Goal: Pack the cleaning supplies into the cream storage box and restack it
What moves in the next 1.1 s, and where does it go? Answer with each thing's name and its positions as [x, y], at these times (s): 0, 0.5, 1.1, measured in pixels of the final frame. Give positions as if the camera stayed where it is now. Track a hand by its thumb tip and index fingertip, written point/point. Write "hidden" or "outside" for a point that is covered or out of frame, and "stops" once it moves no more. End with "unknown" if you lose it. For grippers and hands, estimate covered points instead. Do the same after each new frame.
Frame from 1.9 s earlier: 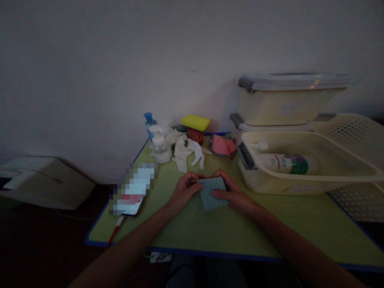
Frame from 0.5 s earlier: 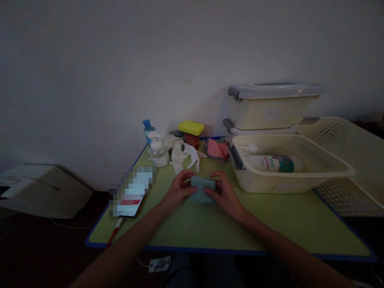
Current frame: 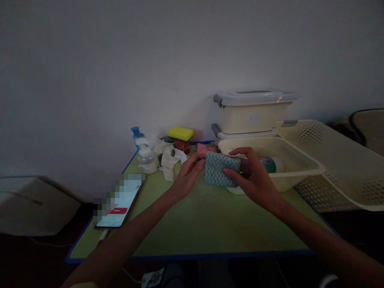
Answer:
blue-green patterned sponge: [221, 170] [276, 145] [269, 158]
open cream storage box: [267, 164] [263, 165] [274, 171]
left hand: [207, 160]/[211, 161] [255, 184]/[245, 182] [244, 184]/[239, 195]
right hand: [224, 169]/[232, 157] [275, 143]/[283, 136] [269, 156]/[271, 151]

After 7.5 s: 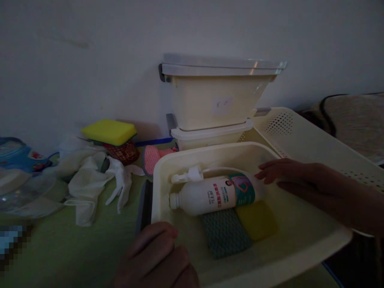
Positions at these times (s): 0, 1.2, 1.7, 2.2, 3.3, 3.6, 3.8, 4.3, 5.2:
translucent latex glove: [86, 190] [86, 190] [86, 190] [76, 213] [63, 253] [66, 257] [71, 258] outside [77, 286]

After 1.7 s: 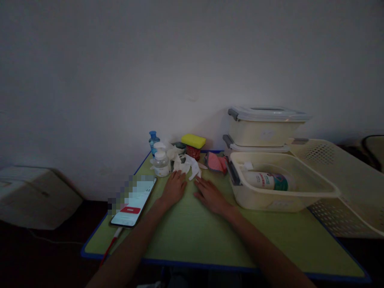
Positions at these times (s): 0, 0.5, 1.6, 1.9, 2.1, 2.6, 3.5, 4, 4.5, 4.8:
translucent latex glove: [181, 166] [186, 177] [191, 188] [190, 192] [193, 192] [202, 201] [202, 200] [200, 199] [199, 196] [193, 181]
left hand: [185, 181]/[186, 174] [190, 178]/[190, 175] [193, 177]/[192, 181] [183, 172]/[183, 175] [178, 170]/[182, 172] [193, 179]/[191, 181] [196, 193]/[199, 186] [196, 191]/[198, 182] [192, 179]/[193, 179] [185, 162]/[183, 162]
right hand: [195, 193]/[192, 181] [198, 191]/[197, 174] [197, 181]/[200, 192] [191, 193]/[193, 191] [191, 198]/[192, 195] [204, 186]/[206, 176] [204, 195]/[198, 169] [206, 190]/[202, 168] [204, 183]/[202, 177] [200, 166]/[193, 159]

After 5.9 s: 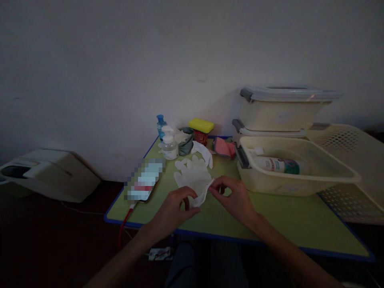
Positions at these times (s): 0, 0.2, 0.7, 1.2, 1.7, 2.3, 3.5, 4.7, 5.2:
translucent latex glove: [193, 178] [198, 173] [204, 182] [200, 131] [200, 182] [199, 187] stops
white glove: [203, 153] [203, 153] [203, 153] [203, 153] [203, 153] [196, 151] [194, 120] hidden [221, 181]
left hand: [198, 209]/[197, 200] [192, 183]/[188, 181] [194, 144]/[189, 140] [190, 126]/[184, 124] [179, 208]/[187, 213] [223, 180]/[214, 162] [224, 181]/[212, 165] [205, 169]/[204, 163] [204, 169]/[202, 157]
right hand: [210, 187]/[212, 190] [214, 176]/[221, 167] [227, 146]/[229, 141] [221, 132]/[222, 128] [218, 215]/[212, 216] [202, 144]/[199, 146] [202, 108]/[204, 109] unknown

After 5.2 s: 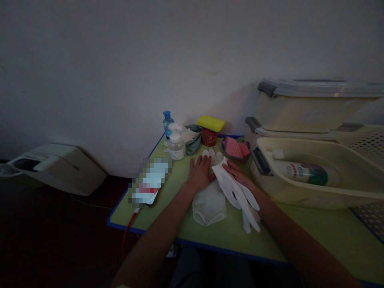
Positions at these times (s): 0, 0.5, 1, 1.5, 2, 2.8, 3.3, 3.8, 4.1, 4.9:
white glove: [235, 188] [226, 177] [218, 168] [217, 166] [222, 163] [236, 146] stops
translucent latex glove: [189, 134] [189, 134] [189, 134] [189, 134] [189, 134] [189, 134] [191, 132] [193, 130] [200, 116] [212, 151]
left hand: [214, 172]/[211, 158] [218, 155]/[223, 165] [214, 155]/[213, 157] [202, 154]/[199, 161] [215, 158]/[214, 158] [224, 146]/[223, 141] [200, 140]/[203, 137] [197, 129]/[195, 128] [200, 121]/[202, 111] [209, 150]/[203, 141]
right hand: [221, 165]/[219, 161] [229, 159]/[223, 155] [222, 168]/[222, 158] [227, 169]/[227, 154] [226, 170]/[225, 158] [231, 162]/[232, 155] [236, 156]/[241, 148] [229, 159]/[234, 148] [225, 162]/[228, 151] unknown

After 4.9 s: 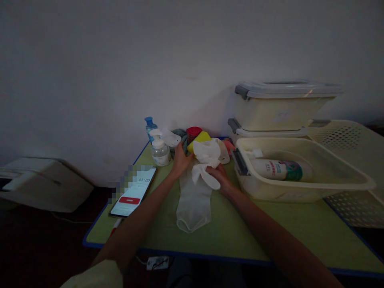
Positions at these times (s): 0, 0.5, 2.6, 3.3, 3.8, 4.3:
translucent latex glove: [194, 154] [203, 174] [204, 169] [205, 178] [209, 182] [206, 183]
yellow sponge: [199, 141] [196, 123] stops
left hand: [194, 153]/[187, 144] [193, 128]/[187, 130] unknown

